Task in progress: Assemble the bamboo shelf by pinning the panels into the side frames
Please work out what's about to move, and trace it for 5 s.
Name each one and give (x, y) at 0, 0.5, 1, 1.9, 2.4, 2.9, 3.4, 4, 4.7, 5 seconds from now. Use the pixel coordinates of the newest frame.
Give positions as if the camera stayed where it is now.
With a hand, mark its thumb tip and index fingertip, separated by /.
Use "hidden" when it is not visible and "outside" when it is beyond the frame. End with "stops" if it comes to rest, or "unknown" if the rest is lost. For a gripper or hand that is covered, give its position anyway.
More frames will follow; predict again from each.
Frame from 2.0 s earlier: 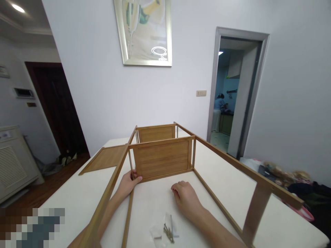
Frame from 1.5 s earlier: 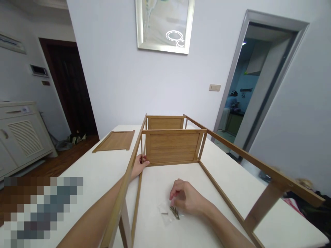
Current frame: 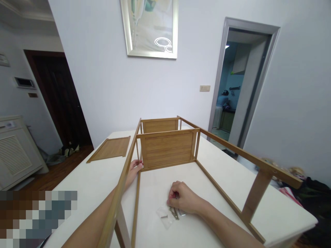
brass-colored screw: hidden hidden hidden (169, 206) (167, 182) (149, 169) (143, 171) (139, 169) stops
left hand: (143, 162)/(142, 162) (140, 160)/(142, 162) (139, 160)/(141, 162) (139, 160)/(141, 162) (138, 161)/(136, 162) (146, 172)/(148, 171) (143, 171)/(144, 172) (139, 168)/(138, 170) (137, 171)/(138, 173) (138, 171)/(140, 171)
right hand: (170, 201)/(171, 202) (172, 194)/(170, 198) (173, 195)/(170, 198) (169, 202)/(167, 203) (165, 182)/(164, 184) (149, 172)/(152, 169) (145, 169)/(147, 169) (148, 170)/(143, 167) stops

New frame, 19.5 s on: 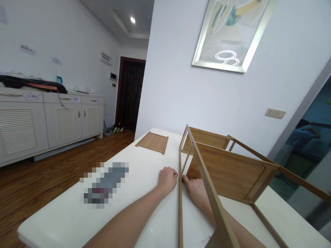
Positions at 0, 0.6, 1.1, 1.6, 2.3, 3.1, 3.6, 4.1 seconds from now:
bamboo shelf panel: (228, 174) (228, 174) (228, 174) (228, 173) (226, 174) (222, 173) (218, 172) (218, 172)
right hand: (188, 184)/(185, 180) (188, 183)/(184, 180) (188, 182)/(184, 180) (188, 182)/(184, 180) (188, 182)/(184, 181) (195, 187)/(189, 185) (214, 193)/(209, 193) (215, 199)/(208, 197)

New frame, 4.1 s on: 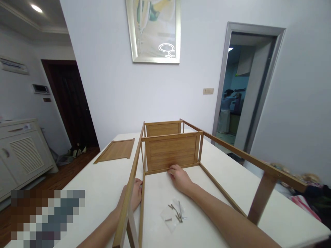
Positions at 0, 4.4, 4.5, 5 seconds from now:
bamboo shelf panel: (172, 152) (159, 154) stops
left hand: (139, 186)/(144, 185) (192, 168)/(192, 168) stops

